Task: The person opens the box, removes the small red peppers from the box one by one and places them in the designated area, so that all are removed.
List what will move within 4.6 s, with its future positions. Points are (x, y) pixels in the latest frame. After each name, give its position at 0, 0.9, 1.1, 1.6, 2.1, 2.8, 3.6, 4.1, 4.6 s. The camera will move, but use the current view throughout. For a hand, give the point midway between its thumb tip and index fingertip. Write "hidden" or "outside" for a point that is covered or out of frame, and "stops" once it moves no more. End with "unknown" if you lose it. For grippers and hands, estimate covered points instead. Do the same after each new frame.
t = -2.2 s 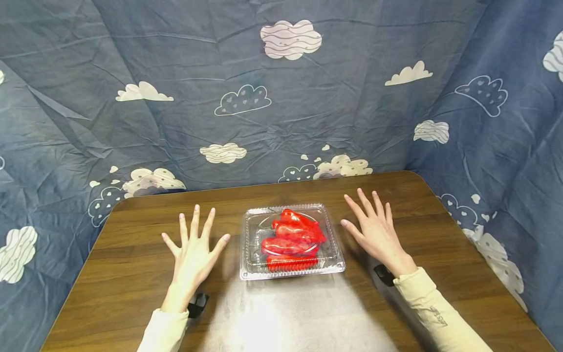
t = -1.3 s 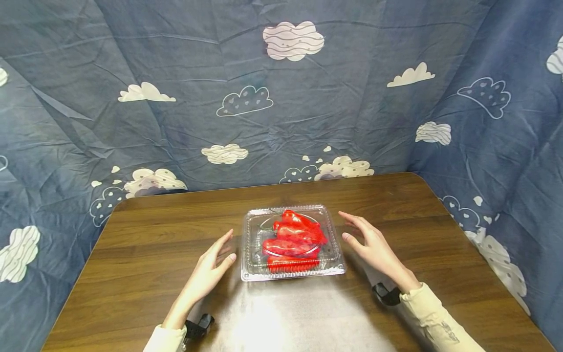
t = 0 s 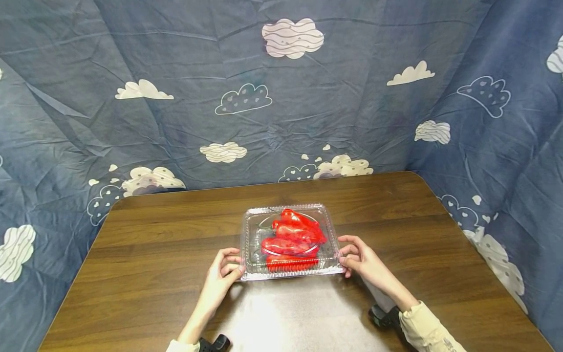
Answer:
left hand: (251, 259) (254, 261) (254, 263) (254, 271) (253, 270) (254, 271) (253, 270) (254, 269) (251, 265)
right hand: (346, 250) (344, 254) (343, 254) (344, 257) (344, 267) (343, 266) (342, 267) (343, 265) (346, 247)

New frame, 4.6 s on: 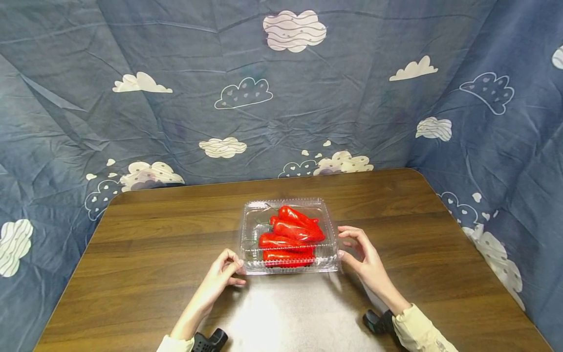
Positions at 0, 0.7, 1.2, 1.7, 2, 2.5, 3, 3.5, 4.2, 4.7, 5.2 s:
clear plastic clamshell box: (289, 235) (288, 233) (286, 233) (284, 230) (279, 231) (274, 231) (271, 227) (268, 225) (259, 226) (255, 235) (254, 237)
left hand: (250, 261) (243, 242) (252, 235) (251, 239) (246, 245) (242, 250) (238, 253) (235, 253) (225, 254) (220, 255) (220, 254)
right hand: (346, 244) (355, 229) (351, 217) (344, 208) (339, 206) (331, 200) (323, 187) (316, 183) (303, 184) (297, 191) (298, 195)

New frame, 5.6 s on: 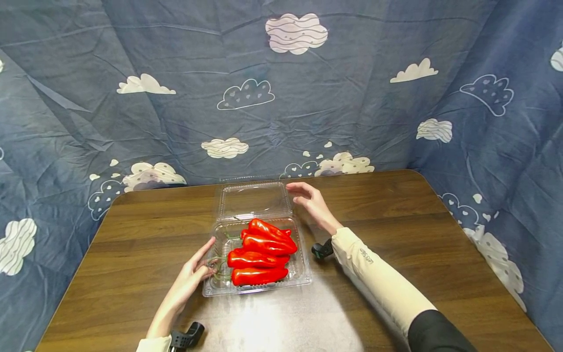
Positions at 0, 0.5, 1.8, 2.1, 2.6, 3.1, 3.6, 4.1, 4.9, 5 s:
small red pepper: (268, 245) (268, 245) (268, 245) (268, 245) (268, 246) (268, 246) (273, 245) (275, 243) (287, 232) (290, 230)
right hand: (299, 193) (290, 203) (275, 240) (274, 243) (273, 244) (276, 243) (278, 245) (281, 239) (294, 227) (296, 225)

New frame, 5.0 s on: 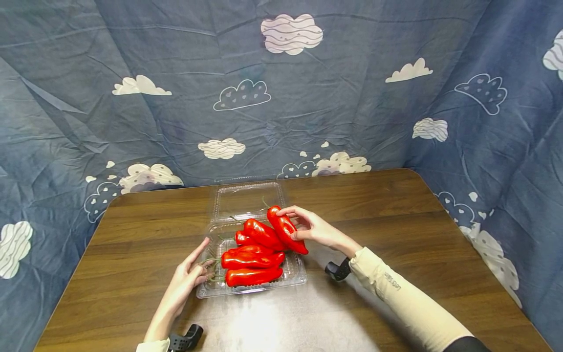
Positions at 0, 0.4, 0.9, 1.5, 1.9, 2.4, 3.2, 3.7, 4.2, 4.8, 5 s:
small red pepper: (287, 230) (296, 225) (302, 223) (313, 219) (313, 221) (307, 224) stops
right hand: (293, 225) (301, 220) (309, 215) (320, 213) (320, 215) (314, 218) (313, 218) (318, 213) (310, 210) (289, 219) (284, 222)

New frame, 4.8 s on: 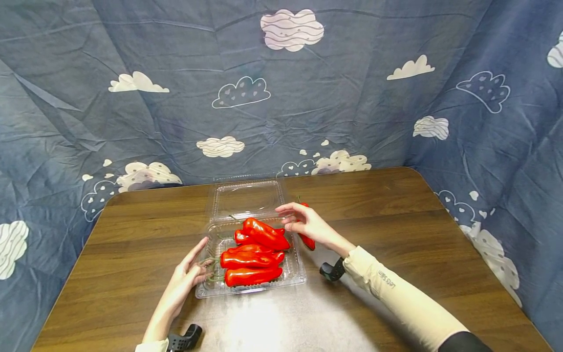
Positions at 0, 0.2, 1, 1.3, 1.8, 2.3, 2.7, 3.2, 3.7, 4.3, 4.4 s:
small red pepper: (266, 234) (266, 234) (265, 236) (264, 238) (266, 235) (269, 230) (276, 225) (285, 221) (296, 220) (309, 218) (311, 218)
right hand: (289, 219) (284, 221) (273, 236) (273, 240) (273, 236) (275, 229) (280, 221) (290, 216) (301, 213) (314, 209) (315, 209)

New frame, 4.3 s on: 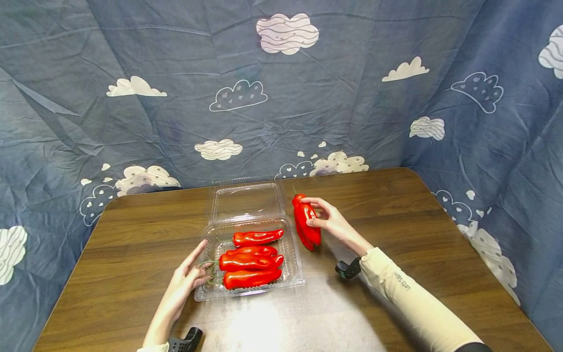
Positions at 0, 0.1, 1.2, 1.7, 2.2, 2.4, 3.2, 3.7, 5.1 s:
small red pepper: (307, 219) (309, 219) (320, 220) (320, 222) stops
right hand: (312, 210) (313, 210) (327, 212) (326, 214) (323, 215) (323, 215) (328, 206) (315, 209) (266, 243)

